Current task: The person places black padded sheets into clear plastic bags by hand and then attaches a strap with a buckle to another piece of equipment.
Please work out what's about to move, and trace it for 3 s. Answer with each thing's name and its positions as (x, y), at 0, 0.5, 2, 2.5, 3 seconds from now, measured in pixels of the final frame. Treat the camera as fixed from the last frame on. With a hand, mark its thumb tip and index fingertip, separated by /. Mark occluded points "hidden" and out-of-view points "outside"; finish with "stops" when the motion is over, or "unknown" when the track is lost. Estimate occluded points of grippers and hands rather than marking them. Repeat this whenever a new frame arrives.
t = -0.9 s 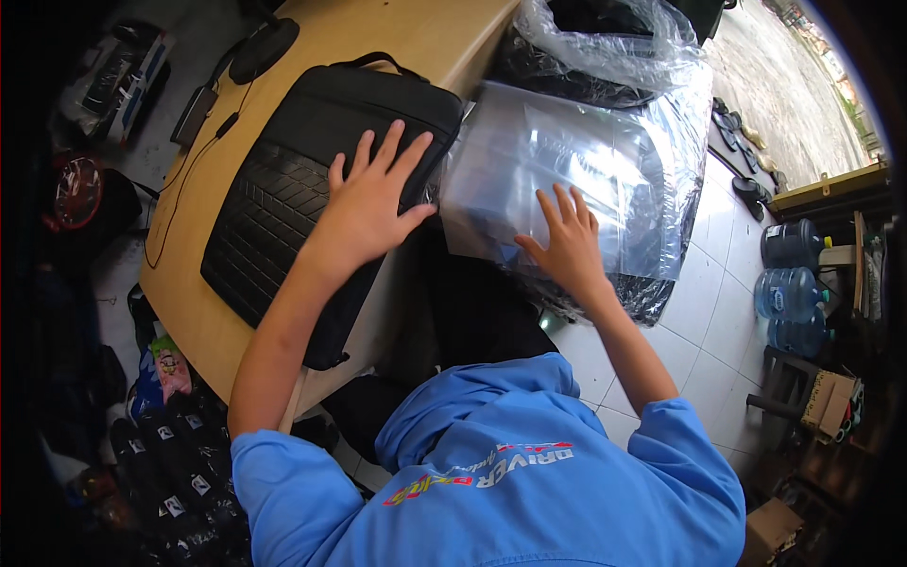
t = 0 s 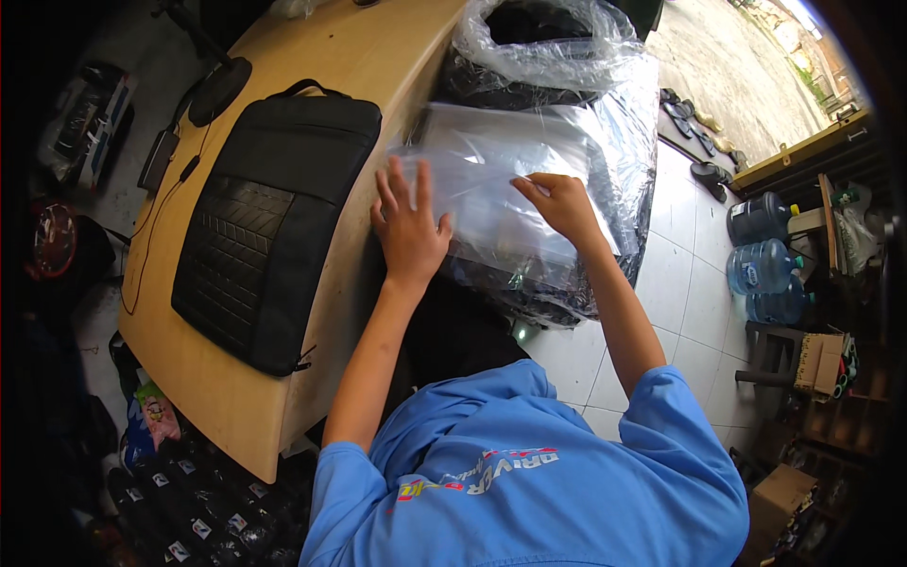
clear plastic bag: (499, 184) (509, 183) hidden hidden (775, 139)
left hand: (433, 204)/(417, 162) (429, 199)/(430, 202) (394, 200)/(400, 206) (403, 193)/(413, 193) (369, 204)/(395, 192)
right hand: (517, 178)/(524, 173) (472, 215)/(485, 180) unknown

